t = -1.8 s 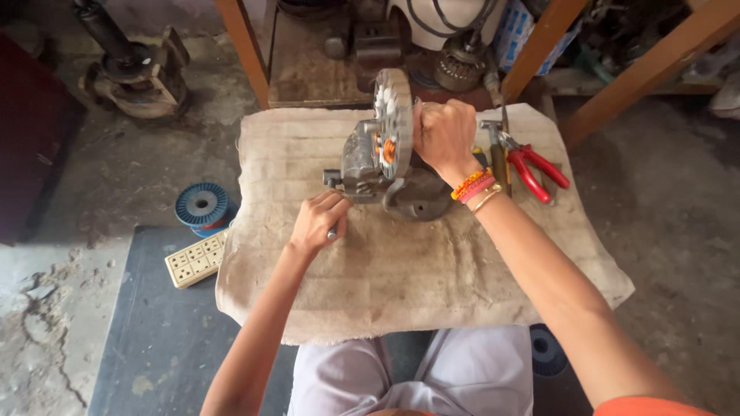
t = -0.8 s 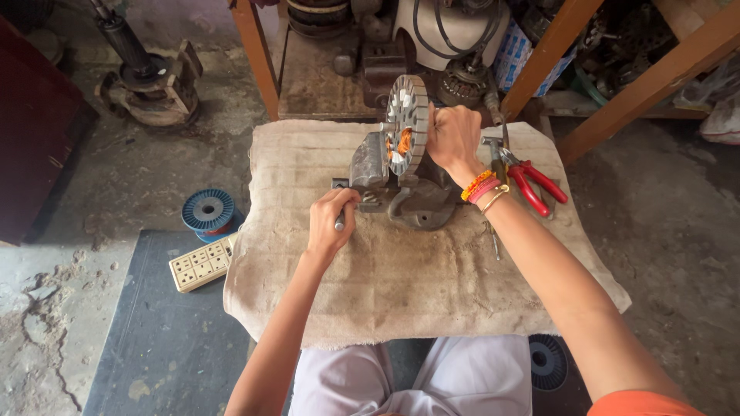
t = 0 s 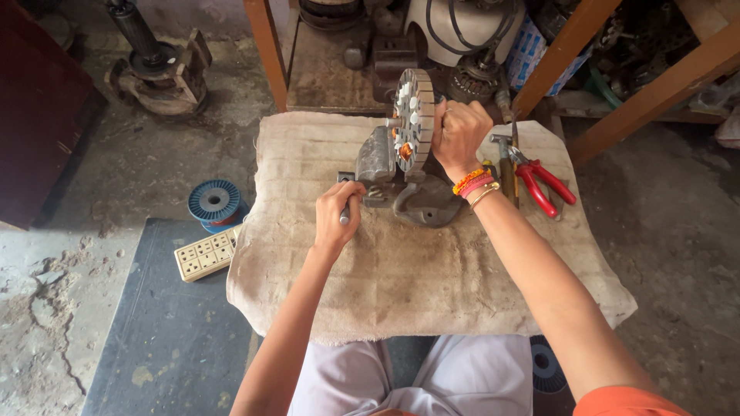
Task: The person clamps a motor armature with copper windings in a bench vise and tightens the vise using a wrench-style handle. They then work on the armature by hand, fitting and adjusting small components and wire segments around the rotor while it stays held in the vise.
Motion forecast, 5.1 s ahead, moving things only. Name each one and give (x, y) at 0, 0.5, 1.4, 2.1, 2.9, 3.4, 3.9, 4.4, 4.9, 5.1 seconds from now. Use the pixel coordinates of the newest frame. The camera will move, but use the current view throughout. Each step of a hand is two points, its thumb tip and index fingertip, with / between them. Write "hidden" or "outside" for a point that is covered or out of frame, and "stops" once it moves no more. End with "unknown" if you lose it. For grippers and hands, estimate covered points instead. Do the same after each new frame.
left hand: (352, 194)/(362, 190) (350, 195)/(360, 189) (353, 194)/(363, 190) (349, 194)/(361, 188) (353, 197)/(365, 188) (352, 198)/(364, 191) (352, 196)/(364, 189) (359, 217)/(360, 225) (358, 217)/(359, 224) (357, 213)/(361, 207)
right hand: (441, 98)/(447, 130) (431, 96)/(442, 125) (430, 97)/(449, 129) (432, 100)/(446, 128) (432, 107)/(444, 137) (428, 101)/(442, 132) stops

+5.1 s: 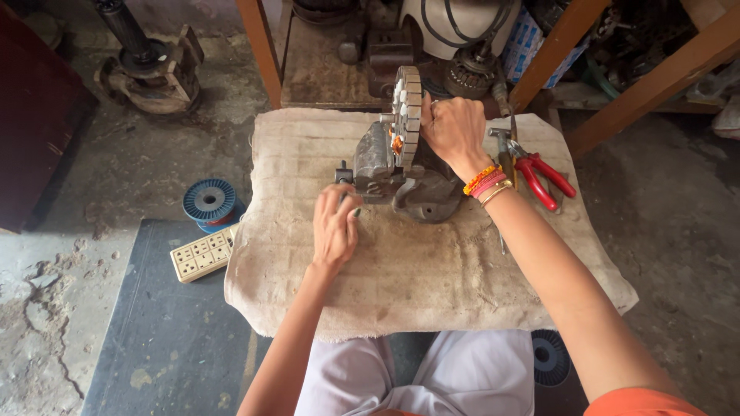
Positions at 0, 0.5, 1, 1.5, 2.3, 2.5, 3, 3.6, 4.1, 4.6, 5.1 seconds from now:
steel rod handle of the bench vise: (343, 196) (343, 165) (346, 151) (341, 146) (343, 145) (341, 144) (340, 144) (339, 140) (340, 140) (338, 156) (337, 137)
left hand: (354, 210)/(358, 204) (325, 142)/(308, 138) (353, 107)/(349, 130) (355, 107)/(338, 122) (362, 96)/(340, 107) (361, 103)/(346, 112) (354, 101)/(345, 112) (351, 97)/(343, 109) (356, 96)/(345, 108) (358, 104)/(351, 116) (352, 73)/(348, 88)
right hand: (422, 96)/(440, 126) (422, 100)/(436, 128) (419, 97)/(437, 126) (421, 98)/(436, 125) (431, 114)/(433, 119) (410, 166)/(428, 147) (358, 163)/(410, 146) (357, 163)/(402, 153) stops

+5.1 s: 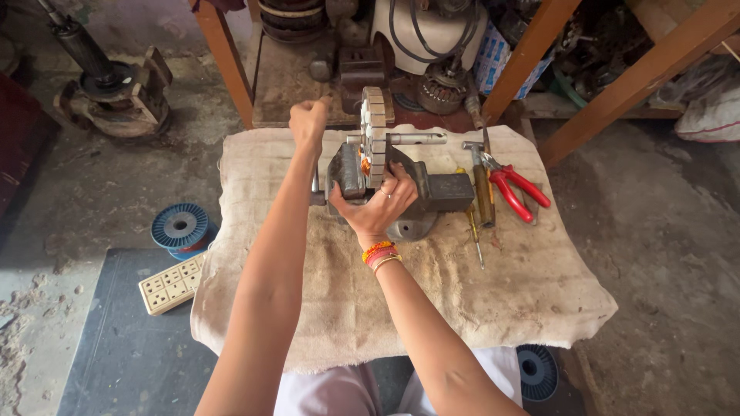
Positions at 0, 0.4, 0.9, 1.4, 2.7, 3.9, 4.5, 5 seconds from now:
steel rod handle of the bench vise: (314, 154) (319, 150) (312, 153) (314, 156) (316, 198) stops
left hand: (326, 91)/(323, 105) (346, 97)/(321, 108) (324, 103)/(314, 104) (316, 116)/(319, 101) (314, 180)/(321, 208) (312, 184)/(326, 209) (320, 238)/(304, 203) (315, 197)/(308, 163)
right hand: (335, 180)/(381, 170) (335, 180)/(382, 167) (362, 186)/(389, 158) (388, 124)/(399, 143) (389, 116)/(402, 139) stops

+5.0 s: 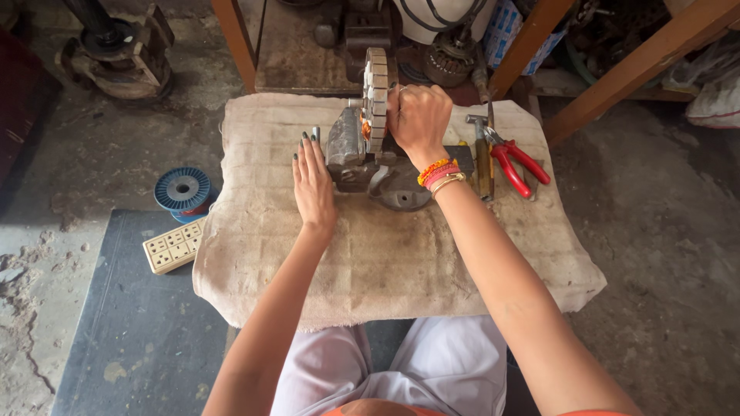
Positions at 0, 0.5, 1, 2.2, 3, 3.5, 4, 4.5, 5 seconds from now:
left hand: (316, 169)/(310, 133) (315, 177)/(310, 137) (314, 179)/(309, 136) (346, 107)/(353, 91) (360, 97)/(363, 98) (363, 92)/(365, 87) (312, 120)/(320, 111) (325, 171)/(319, 160) (324, 180)/(319, 159)
right hand: (395, 86)/(404, 111) (393, 88)/(402, 109) (390, 86)/(400, 108) (326, 163)/(312, 175) (301, 144)/(300, 157) (308, 123)/(300, 131) (357, 197)/(343, 190) (400, 91)/(417, 119) (409, 72)/(417, 112)

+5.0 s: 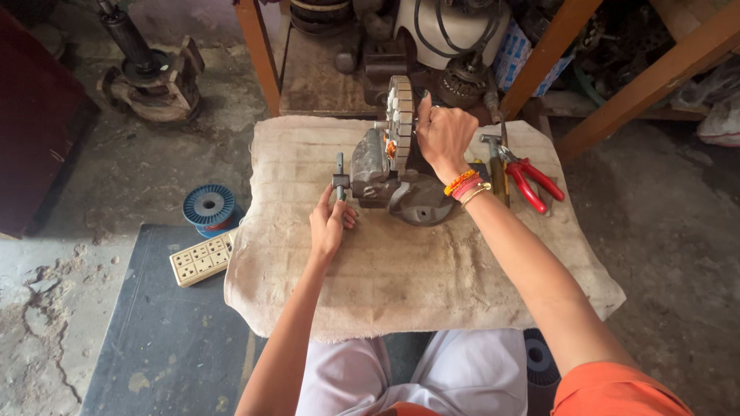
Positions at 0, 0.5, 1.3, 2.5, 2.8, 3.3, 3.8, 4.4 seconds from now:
round motor armature with copper windings and shaft: (399, 124) (401, 126) (425, 70) (407, 113) stops
left hand: (341, 196)/(335, 177) (342, 199)/(336, 179) (341, 202)/(336, 181) (342, 200)/(337, 178) (342, 198)/(337, 177) (341, 198)/(336, 177) (344, 186)/(346, 190) (347, 183)/(344, 186)
right hand: (424, 95)/(431, 131) (428, 99)/(432, 134) (458, 48)/(460, 95) (431, 87)/(439, 118) stops

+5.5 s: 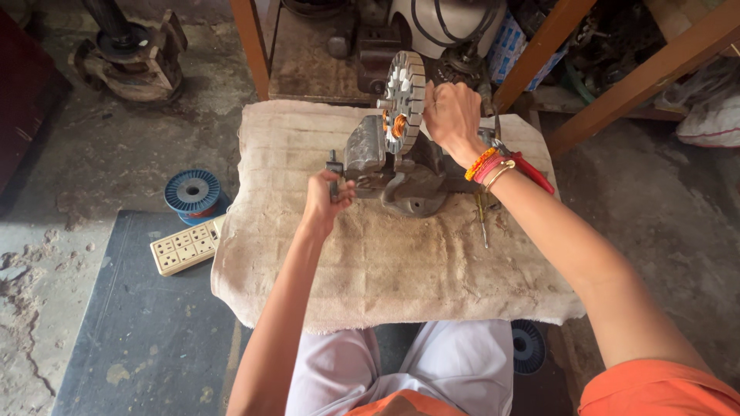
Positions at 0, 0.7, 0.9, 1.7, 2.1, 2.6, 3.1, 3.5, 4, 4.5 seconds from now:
steel rod handle of the bench vise: (334, 179) (334, 170) (331, 168) (331, 164) stops
left hand: (335, 172)/(342, 175) (341, 188)/(338, 154) (340, 197)/(339, 149) (339, 149)/(344, 136) (339, 139)/(337, 129) (346, 143)/(339, 138) (339, 142)/(332, 129) (333, 144)/(337, 146) (331, 156)/(340, 153) (328, 136)/(335, 120)

